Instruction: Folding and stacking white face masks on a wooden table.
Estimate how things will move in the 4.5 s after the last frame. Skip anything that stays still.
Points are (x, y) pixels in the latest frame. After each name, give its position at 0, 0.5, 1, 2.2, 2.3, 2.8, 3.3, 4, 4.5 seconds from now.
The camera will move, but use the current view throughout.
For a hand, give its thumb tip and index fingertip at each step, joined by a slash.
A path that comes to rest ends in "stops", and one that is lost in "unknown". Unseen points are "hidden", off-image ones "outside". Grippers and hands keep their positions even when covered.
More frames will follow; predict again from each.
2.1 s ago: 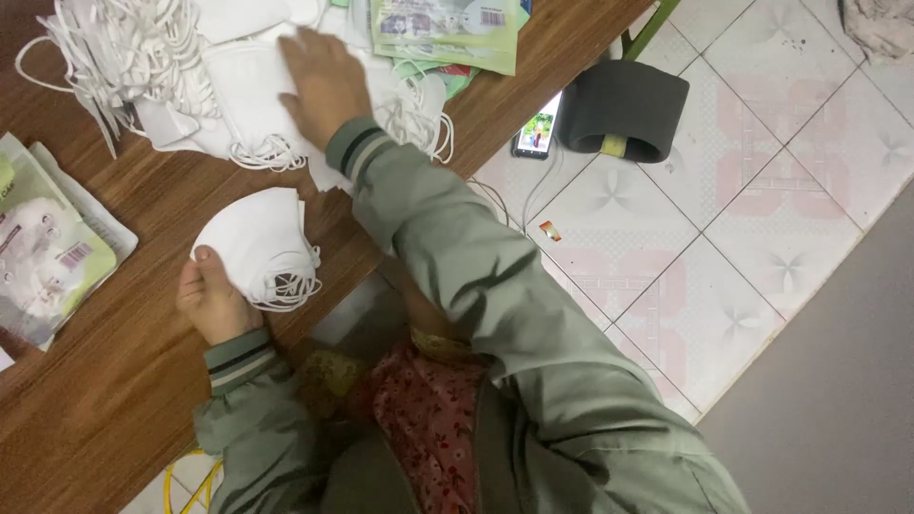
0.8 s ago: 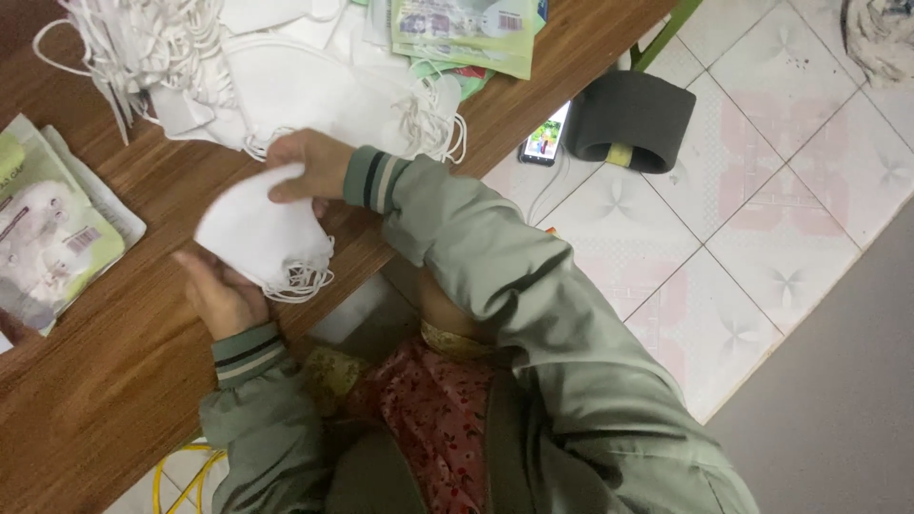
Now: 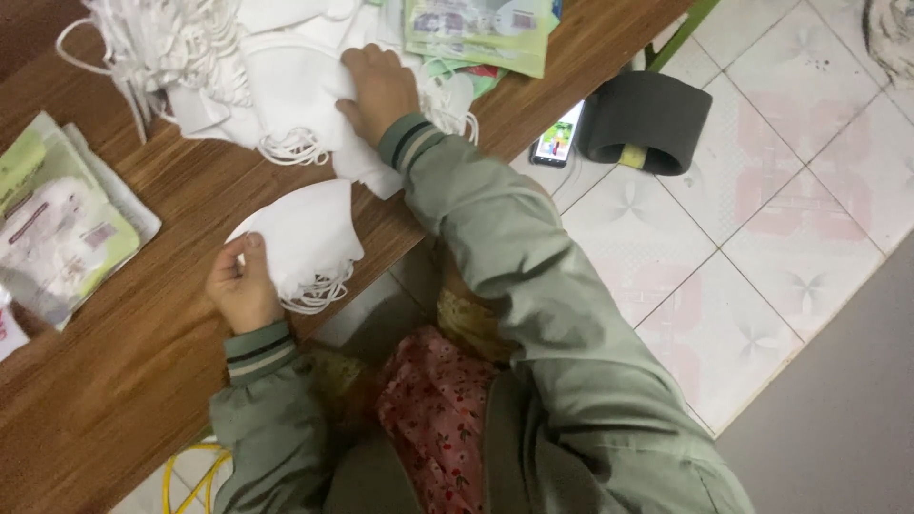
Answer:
stack of white face masks: (297, 246) (291, 236) (284, 243) (288, 234) stops
white folded face mask: (297, 89) (277, 94) (281, 223) stops
left hand: (256, 240)/(255, 239) (242, 231)/(242, 233) (224, 220)/(236, 222) (241, 220)/(241, 225) (241, 221)/(242, 224) (246, 224)/(244, 226) (245, 223)/(240, 226) (243, 223)/(240, 227) (241, 229)/(236, 233)
right hand: (346, 100)/(345, 59) (312, 74)/(310, 57) (311, 187)/(313, 176) (313, 169)/(318, 163) (314, 169)/(317, 162) (333, 130)/(330, 122) (329, 136)/(328, 128) (312, 148)/(315, 126) (290, 101)/(283, 47)

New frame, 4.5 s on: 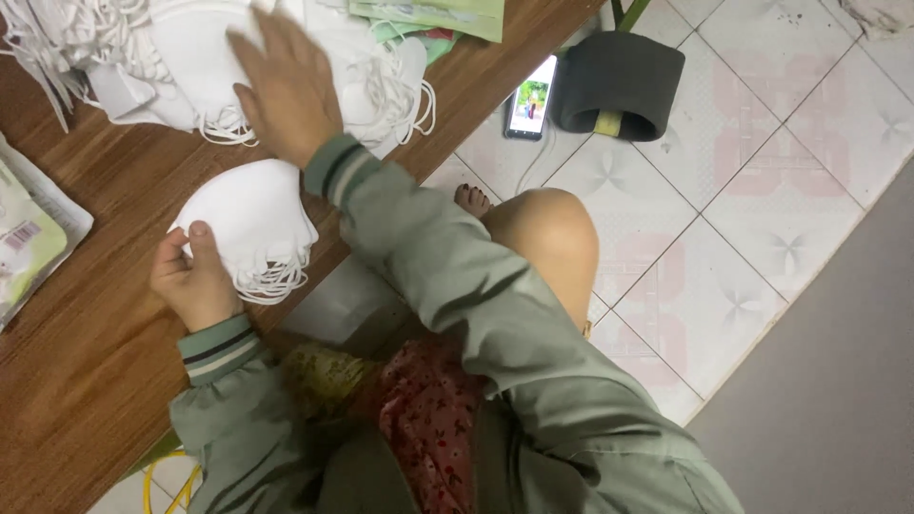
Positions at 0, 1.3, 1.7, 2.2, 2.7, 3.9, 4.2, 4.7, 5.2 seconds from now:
stack of white face masks: (249, 228) (230, 243) (213, 239) (224, 228) (233, 231) (220, 237) (226, 236) (238, 230) (252, 223)
white folded face mask: (247, 217) (223, 234) hidden hidden hidden hidden hidden hidden hidden
white folded face mask: hidden (111, 162) (183, 232) (217, 217) (229, 219) hidden hidden hidden hidden
white folded face mask: hidden (215, 64) (215, 64) (215, 64) (213, 72) (212, 220) (221, 229) (234, 222) (246, 213)
left hand: (201, 228)/(195, 232) (202, 239)/(176, 224) (208, 257)/(170, 222) (166, 239)/(175, 229) (180, 239)/(188, 232) (154, 245)/(172, 227) (164, 237)/(185, 226) (181, 235)/(191, 224) (197, 227)/(201, 220)
right hand: (245, 89)/(232, 29) (109, 99)/(99, 72) (166, 179)/(126, 144) (202, 82)/(178, 60) (234, 79)/(206, 10) (203, 185)/(180, 158) (208, 198)/(187, 181) (198, 160)/(206, 148) (289, 67)/(286, 17)

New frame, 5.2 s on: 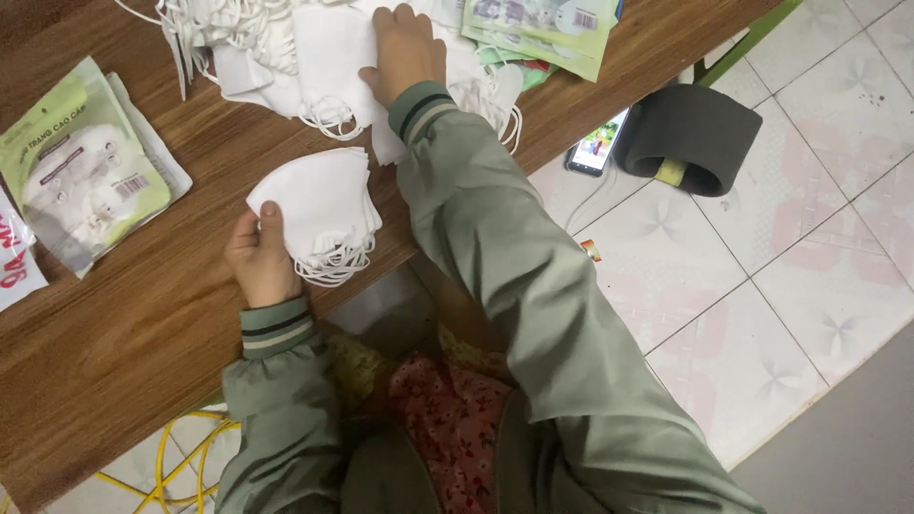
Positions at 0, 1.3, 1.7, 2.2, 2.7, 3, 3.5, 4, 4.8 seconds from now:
white folded face mask: (337, 60) (302, 206) (312, 192) (327, 191) (324, 195) hidden hidden hidden hidden
white folded face mask: hidden (328, 61) (328, 61) (331, 60) (346, 57) (328, 193) (330, 205) (332, 205) (323, 215)
left hand: (269, 209)/(272, 202) (269, 205)/(265, 198) (270, 203)/(266, 192) (284, 209)/(228, 180) (284, 207)/(281, 191) (248, 200)/(277, 185) (282, 197)/(280, 198) (273, 196)/(284, 197) (262, 208)/(267, 199)
right hand: (374, 69)/(381, 23) (317, 162)/(319, 152) (369, 76)/(374, 10) (375, 61)/(372, 41) (390, 38)/(391, 17) (368, 160)/(370, 135) (362, 164)/(361, 154) (365, 165)/(362, 155) (351, 192)/(354, 168)

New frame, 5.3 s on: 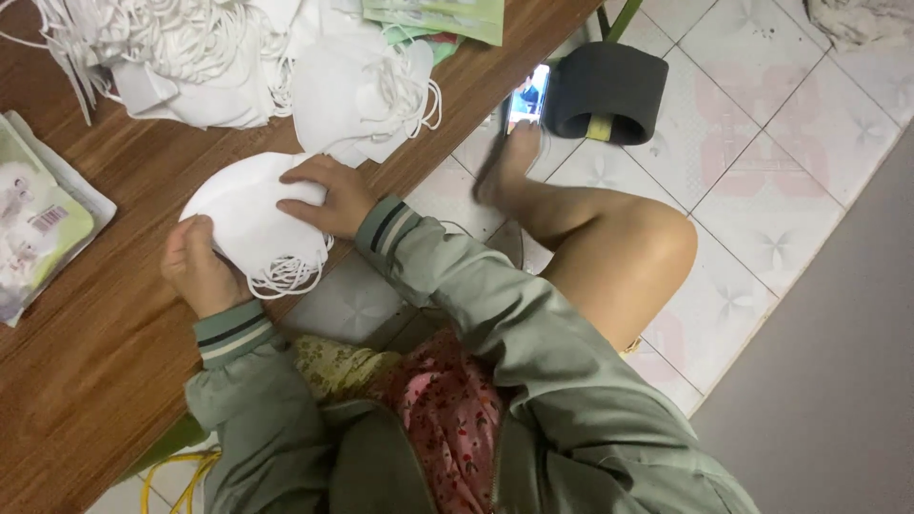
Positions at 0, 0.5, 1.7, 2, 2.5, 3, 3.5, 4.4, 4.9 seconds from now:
stack of white face masks: (257, 220) (258, 221) (244, 229) (278, 251) stops
white folded face mask: (263, 228) (263, 227) (234, 226) hidden hidden hidden hidden hidden hidden
small bunch of white face masks: hidden hidden hidden (209, 219) (153, 221) (146, 212) (169, 228) (179, 201) (139, 203)
left hand: (200, 223)/(205, 215) (202, 224)/(205, 213) (183, 226)/(184, 218) (145, 223)/(141, 212) (61, 212)/(76, 195) (51, 215)/(60, 204) (92, 216)/(106, 212) (94, 212)/(103, 203) (64, 207)/(72, 206)
right hand: (284, 206)/(284, 181) (285, 205)/(286, 182) (266, 187)/(256, 187) (239, 170)/(217, 155) (171, 215)/(155, 180) (162, 192)/(169, 169) (170, 194)/(158, 182) (202, 151)/(196, 146) (223, 201)/(206, 162)

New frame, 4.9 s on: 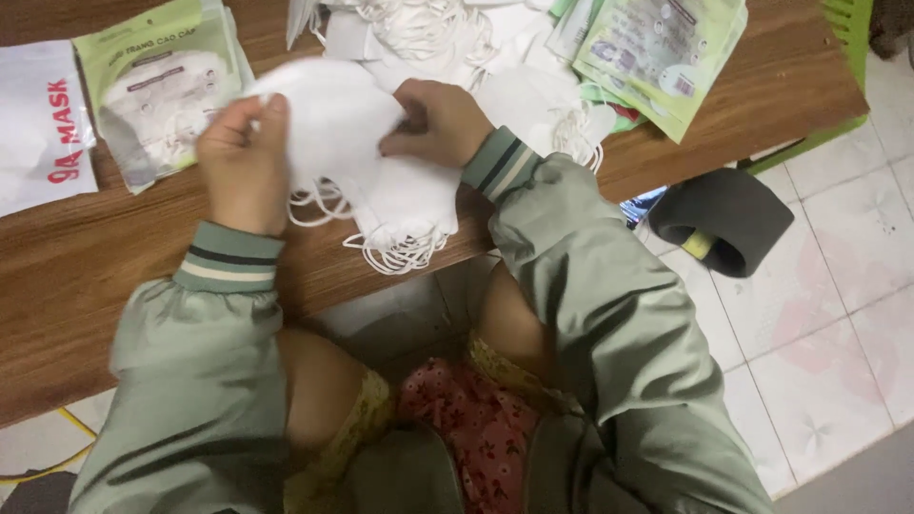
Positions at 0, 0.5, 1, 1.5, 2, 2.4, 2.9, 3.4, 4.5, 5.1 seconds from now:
stack of white face masks: (404, 211) (401, 216) (442, 146) (460, 147) stops
small bunch of white face masks: (328, 126) (318, 125) (349, 167) (341, 158) (345, 156) (352, 161) (354, 163) (387, 182) (332, 178) (321, 161)
white folded face mask: hidden hidden (428, 125) (433, 130) (414, 182) (391, 178) (380, 182) (387, 194) hidden hidden
left hand: (277, 105)/(283, 107) (257, 108)/(257, 106) (301, 143)/(302, 143) (308, 136)/(306, 128) (323, 138)/(325, 135) (330, 136)/(337, 139) (340, 147)/(341, 141) (356, 168)/(355, 153) (300, 167)/(301, 142) (293, 158)/(298, 141)
right hand: (389, 152)/(391, 114) (402, 202)/(369, 151) (427, 89)/(425, 88) (430, 101)/(437, 90) (415, 155)/(404, 141) (385, 157)/(380, 143) (373, 162)/(375, 146) (396, 143)/(388, 130) (432, 85)/(428, 85) (424, 85)/(423, 76)

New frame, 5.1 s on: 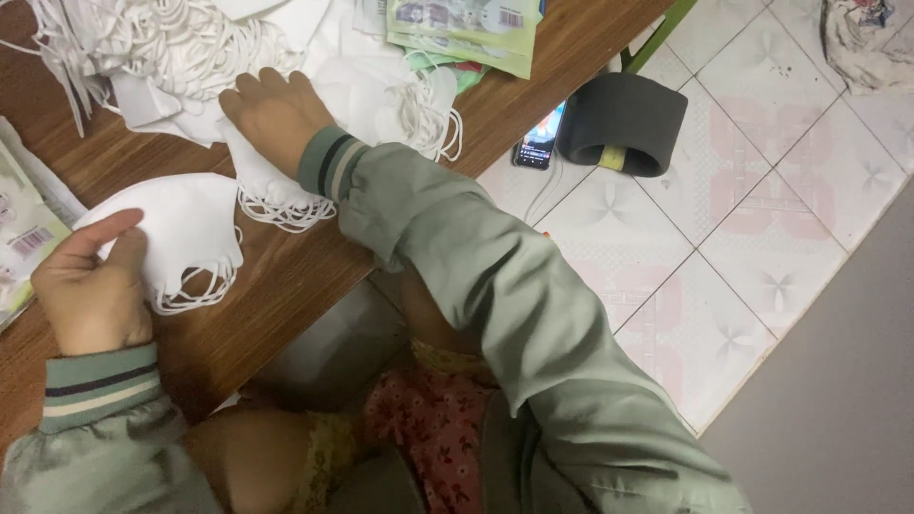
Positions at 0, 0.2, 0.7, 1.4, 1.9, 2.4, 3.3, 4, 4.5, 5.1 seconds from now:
white folded face mask: (273, 161) (273, 161) (273, 161) (274, 154) (219, 224) (204, 238) (179, 237) stops
left hand: (132, 240)/(130, 220) (132, 235)/(127, 219) (135, 234)/(133, 219) (130, 227)/(127, 212) (90, 221)/(126, 216) (77, 215)/(118, 245) (121, 222)/(114, 219) (109, 221)/(108, 222) stops
right hand: (246, 115)/(241, 106) (251, 109)/(248, 106) (263, 105)/(262, 101) (287, 112)/(273, 102) (193, 197)/(181, 177) (173, 209)/(155, 188) (274, 142)/(275, 104) (252, 125)/(225, 106) (248, 121)/(249, 121) (252, 114)/(251, 112)

